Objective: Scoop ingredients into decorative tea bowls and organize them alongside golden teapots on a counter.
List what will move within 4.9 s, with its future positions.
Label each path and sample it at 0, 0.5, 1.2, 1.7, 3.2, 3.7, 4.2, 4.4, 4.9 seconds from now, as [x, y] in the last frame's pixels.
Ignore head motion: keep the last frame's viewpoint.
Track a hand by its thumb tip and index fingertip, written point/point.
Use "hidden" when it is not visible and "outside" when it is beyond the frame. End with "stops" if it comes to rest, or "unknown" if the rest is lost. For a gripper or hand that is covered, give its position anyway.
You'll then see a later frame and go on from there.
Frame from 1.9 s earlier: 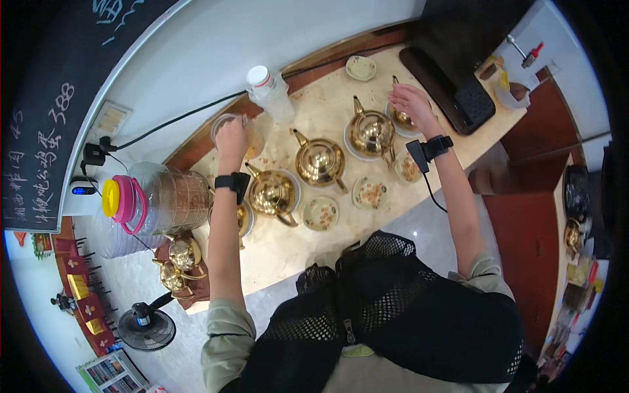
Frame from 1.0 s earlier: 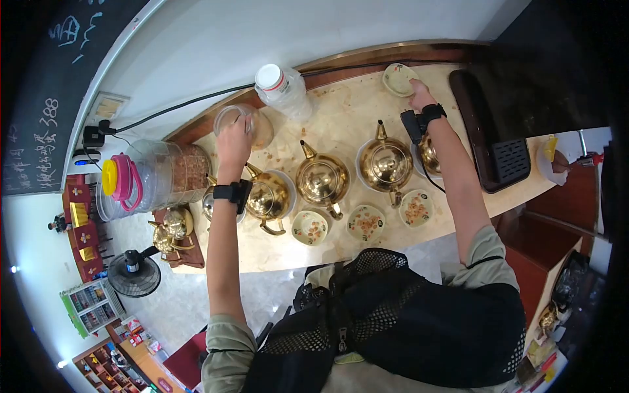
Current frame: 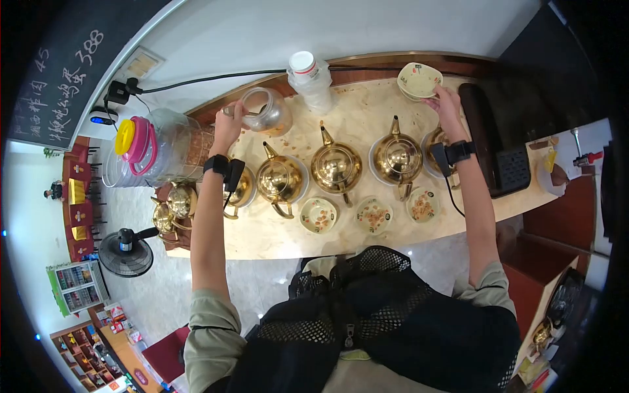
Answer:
metal ladle: [246, 113] [228, 116] [167, 173] [176, 209] [242, 127] [246, 122] stops
cream floral bowl: [420, 81] [360, 122] [256, 142] [240, 139] [261, 232] [270, 228] stops
left hand: [242, 103]/[246, 112] [206, 100]/[218, 108] [150, 172]/[160, 172] [182, 237]/[178, 234] [239, 129]/[242, 125] [242, 117]/[246, 113] stops
right hand: [435, 85]/[432, 89] [378, 135]/[375, 134] [261, 153]/[262, 151] [250, 151]/[251, 149] [268, 241]/[271, 229] [275, 238]/[280, 226] [275, 236]/[279, 223] [271, 237]/[275, 225] [289, 246]/[292, 243]

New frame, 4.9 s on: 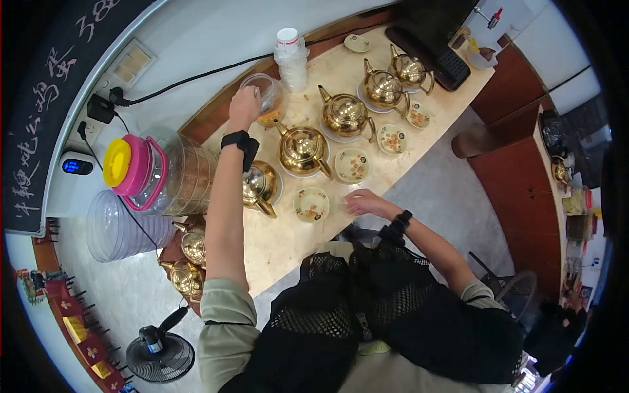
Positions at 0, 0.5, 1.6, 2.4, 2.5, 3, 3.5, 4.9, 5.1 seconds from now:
metal ladle: [261, 97] [263, 95] [279, 69] [282, 69] [278, 75] [253, 88] [230, 98] [266, 91] [263, 86]
cream floral bowl: [357, 43] [357, 43] [359, 38] [366, 26] [369, 22] [353, 37] [306, 93] [403, 115] [413, 117]
left hand: [260, 89]/[255, 91] [264, 90]/[261, 91] [278, 76]/[276, 80] [279, 67]/[275, 72] [271, 67]/[268, 73] [234, 78]/[243, 85] [207, 93]/[219, 100] [257, 84]/[255, 89] [257, 80]/[255, 86]
right hand: [349, 200]/[347, 200] [418, 155]/[413, 153] [362, 51]/[361, 44] [373, 33]/[367, 34] [376, 30]/[370, 30] [370, 44]/[360, 43] [323, 97]/[317, 91] [418, 126]/[411, 115] [426, 128]/[421, 118]

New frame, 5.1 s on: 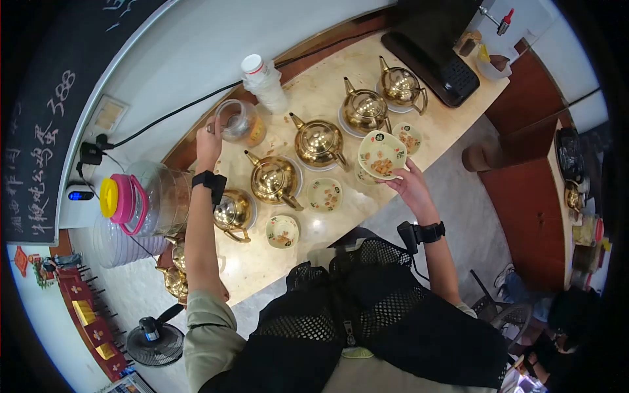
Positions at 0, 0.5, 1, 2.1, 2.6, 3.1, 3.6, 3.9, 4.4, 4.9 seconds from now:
cream floral bowl: [282, 232] [282, 232] [282, 232] [282, 232] [281, 230] [300, 238] [288, 194] [237, 150] [227, 105] [210, 113]
cream floral bowl: [382, 154] [347, 163] [259, 250] [235, 263] [235, 263] [236, 262] [209, 275] [208, 282] [219, 283] [238, 290]
left hand: [218, 119]/[219, 122] [227, 164]/[216, 162] [239, 266]/[245, 262] [226, 275]/[230, 275] [232, 280]/[232, 279] [231, 270]/[233, 267] [204, 280]/[204, 273] [199, 285]/[201, 277] [211, 290]/[213, 283] [228, 297]/[230, 290]
right hand: [396, 169]/[394, 154] [363, 170]/[358, 155] [264, 253]/[256, 236] [295, 236]/[296, 234] [294, 234]/[294, 228] [316, 236]/[307, 230] [303, 191]/[298, 182] [253, 148]/[248, 143] [237, 100]/[234, 95] [226, 105]/[204, 96]

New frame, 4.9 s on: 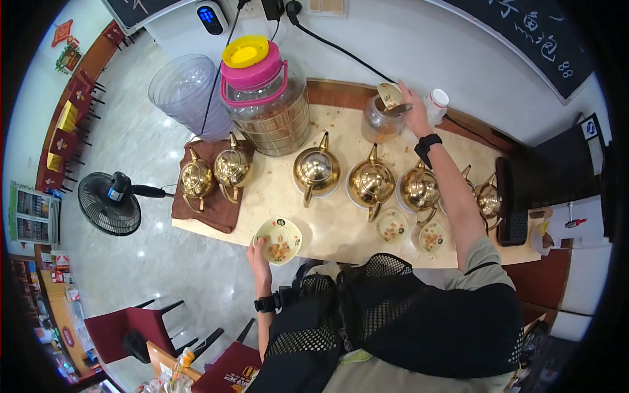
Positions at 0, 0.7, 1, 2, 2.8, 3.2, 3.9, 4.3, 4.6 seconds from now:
cream floral bowl: [390, 95] [440, 145] [446, 233] [443, 279] [458, 249] [448, 216] [430, 216] [429, 215] [475, 193]
cream floral bowl: [278, 241] [288, 205] [318, 134] [403, 104] [384, 90] [373, 174] [423, 213] [425, 214] [475, 189]
left hand: [260, 239]/[263, 233] [266, 203]/[269, 200] [300, 130]/[309, 129] [397, 101]/[404, 90] [380, 87]/[377, 85] [370, 168]/[362, 162] [413, 204]/[409, 203] [416, 203]/[414, 194] [417, 202]/[418, 197]
right hand: [406, 104]/[402, 81] [452, 156]/[452, 144] [457, 240]/[453, 232] [453, 287]/[445, 284] [469, 257]/[462, 252] [460, 223]/[457, 211] [443, 228]/[444, 205] [435, 236]/[441, 213] [483, 204]/[485, 190]

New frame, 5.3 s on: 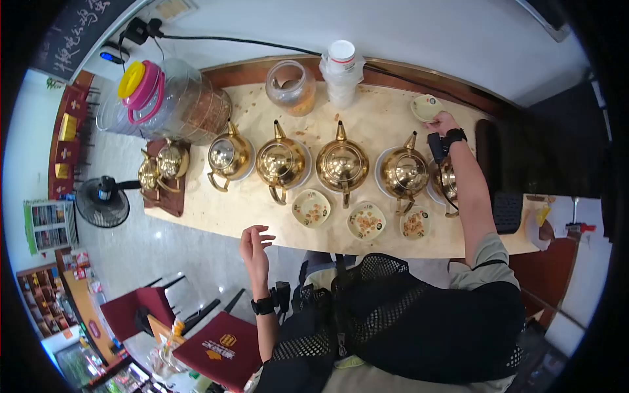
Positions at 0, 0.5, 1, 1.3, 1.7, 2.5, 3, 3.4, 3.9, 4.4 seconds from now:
cream floral bowl: [312, 208] [312, 208] [312, 208] [311, 209] [304, 223] [249, 138] [261, 73] [284, 67] [265, 65] [228, 173]
cream floral bowl: [367, 221] [367, 221] [367, 221] [367, 221] [366, 221] [372, 227] [383, 238] [381, 242] [381, 245] [368, 176]
left hand: [255, 231]/[263, 230] [271, 227]/[277, 226] [291, 212]/[290, 211] [300, 212]/[300, 210] [293, 221]/[299, 215] [230, 132]/[241, 131] [243, 68]/[247, 68] [276, 62]/[276, 52] [250, 65]/[252, 62] [211, 169]/[221, 167]
right hand: [430, 118]/[426, 114] [437, 109]/[437, 108] [438, 192]/[433, 180] [388, 241]/[385, 232] [373, 240]/[377, 230] [382, 241]/[384, 229] [395, 254]/[398, 239] [393, 258]/[397, 242] [395, 261]/[397, 245] [386, 196]/[384, 178]

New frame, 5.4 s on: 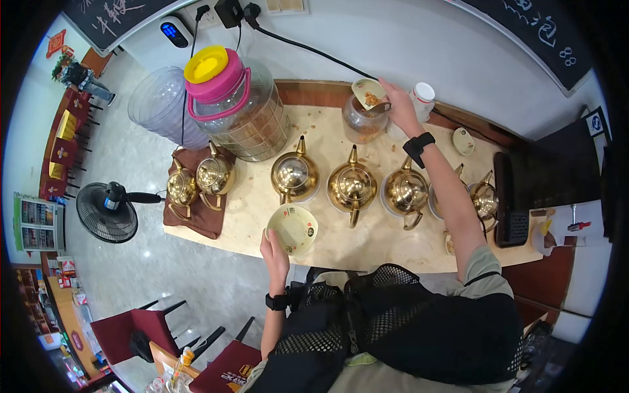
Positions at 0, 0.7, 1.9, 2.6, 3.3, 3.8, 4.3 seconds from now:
cream floral bowl: [292, 229] [293, 248] [432, 233] [494, 173] [464, 140] [471, 141] [487, 153]
cream floral bowl: [370, 94] [384, 98] [433, 238] hidden hidden hidden hidden
left hand: [271, 230]/[281, 230] [272, 253]/[280, 248] [420, 222]/[422, 210] [455, 214]/[453, 209] [410, 214]/[409, 215] [410, 222]/[410, 222] [422, 216]/[421, 217]
right hand: [389, 100]/[382, 79] [401, 103]/[398, 83] [434, 257]/[451, 234] [501, 186]/[499, 172] [468, 147]/[464, 144] [479, 139]/[479, 139] [496, 244]/[494, 238]

